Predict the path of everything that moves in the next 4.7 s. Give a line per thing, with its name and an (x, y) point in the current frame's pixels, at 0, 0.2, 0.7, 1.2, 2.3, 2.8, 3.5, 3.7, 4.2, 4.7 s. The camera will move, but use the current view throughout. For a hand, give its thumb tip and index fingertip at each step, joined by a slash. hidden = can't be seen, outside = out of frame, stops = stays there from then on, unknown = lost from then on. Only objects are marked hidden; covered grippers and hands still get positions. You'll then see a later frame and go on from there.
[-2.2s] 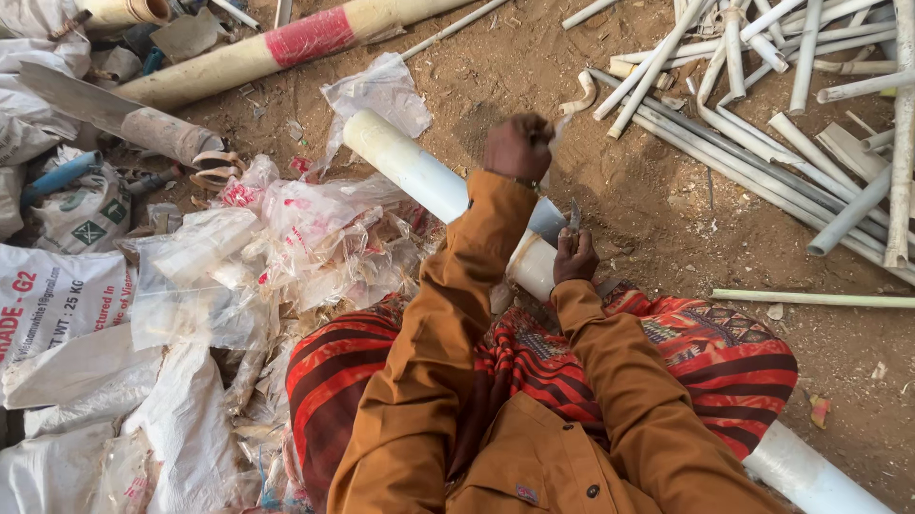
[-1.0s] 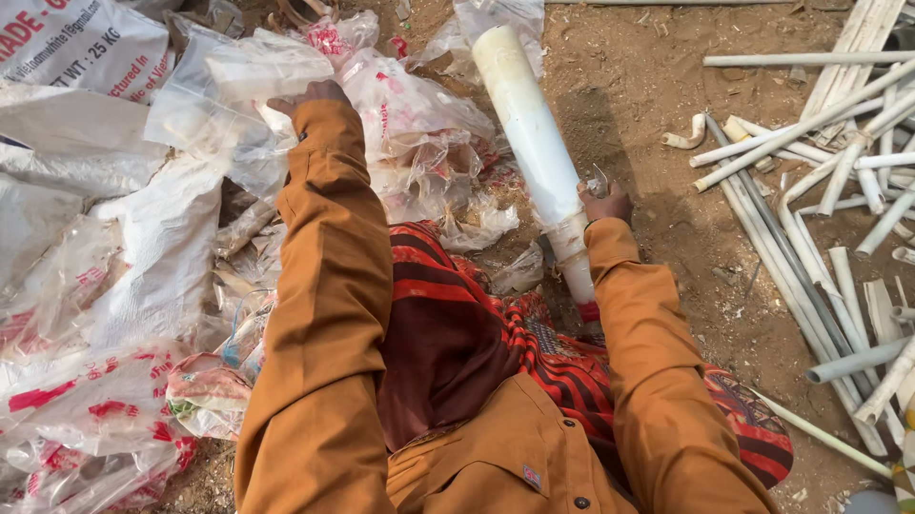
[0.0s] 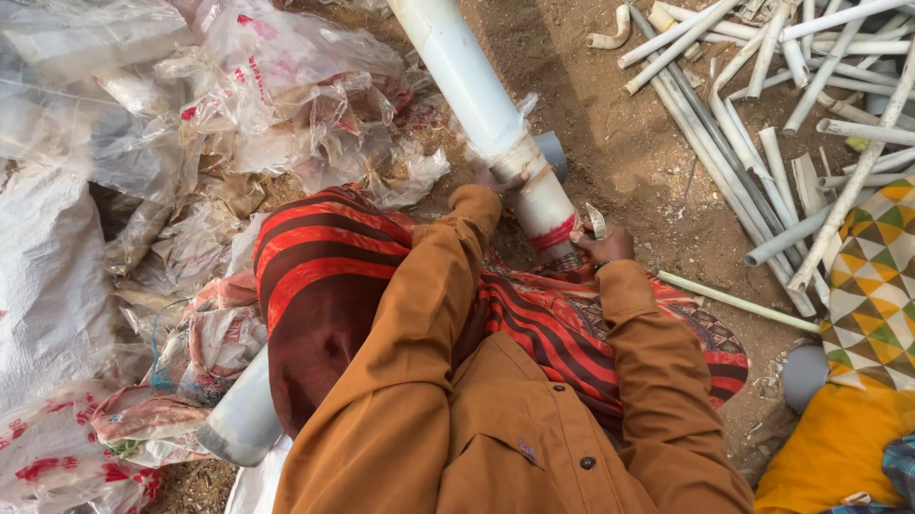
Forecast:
long white PVC pipe with red tape: (546, 216) (547, 203) (551, 188) (565, 199) (552, 206) (542, 201) (543, 202) (545, 203) (543, 198) (549, 196)
small knife: (598, 226) (598, 203) (608, 254) (628, 249) (635, 266) (573, 225) (592, 188) (583, 185) (575, 189) (576, 190)
left hand: (512, 192)/(484, 174) (527, 160)/(481, 154) (530, 138)/(487, 135) (550, 228)/(531, 203) (573, 235)/(572, 227) (504, 186)/(507, 183) (522, 244)/(531, 235) (520, 249)/(528, 240) (515, 223)/(490, 201) (532, 211)/(524, 220)
right hand: (571, 235)/(584, 227) (577, 216)/(584, 217) (592, 274)/(601, 265) (615, 248)/(622, 234) (638, 264)/(632, 259) (572, 228)/(573, 212) (577, 180)/(580, 190) (565, 186)/(573, 187) (543, 208)/(568, 186) (548, 205)/(573, 184)

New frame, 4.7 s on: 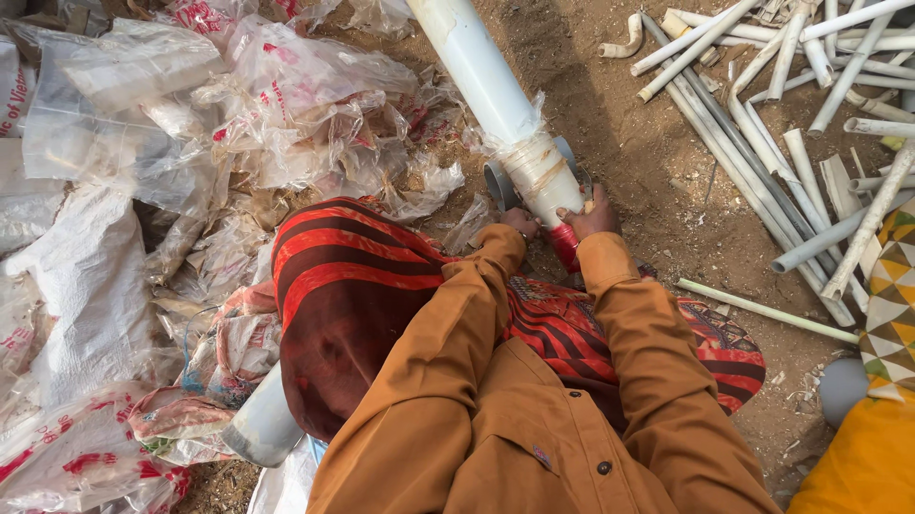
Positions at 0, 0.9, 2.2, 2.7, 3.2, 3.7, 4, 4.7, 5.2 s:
long white PVC pipe with red tape: (560, 203) (551, 207) (572, 196) (565, 199) (572, 191) (574, 190) (573, 196) (575, 211) (579, 201)
small knife: (588, 197) (586, 194) (615, 236) (597, 198) (579, 160) (601, 199) (564, 136) (558, 140) (601, 207)
left hand: (545, 218)/(537, 227) (478, 166)/(476, 157) (537, 132)/(533, 132) (532, 131)/(531, 124) (540, 131)/(534, 124) (537, 134)/(538, 133) (536, 135)/(539, 134) (543, 150)/(543, 148) (542, 145)/(545, 142)
right hand: (559, 212)/(585, 191) (576, 198)/(581, 182) (613, 233)/(617, 233) (554, 142)/(557, 134) (579, 166)/(583, 162) (606, 209)/(605, 199) (569, 145)/(578, 143) (562, 148)/(566, 138) (604, 210)/(609, 213)

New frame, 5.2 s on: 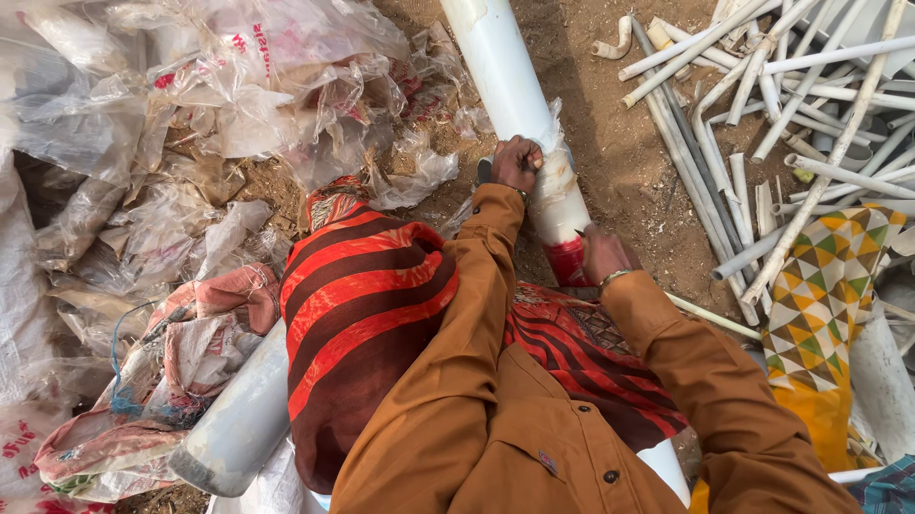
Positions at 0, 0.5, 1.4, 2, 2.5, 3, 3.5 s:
small knife: (582, 234) (596, 235) (581, 202) hidden hidden hidden (583, 193)
right hand: (586, 238)/(586, 240) (588, 257)/(590, 248) (583, 205)/(590, 204) (604, 260)/(604, 251) (565, 213)/(569, 204) (553, 160)/(558, 154) (584, 201)/(589, 196)

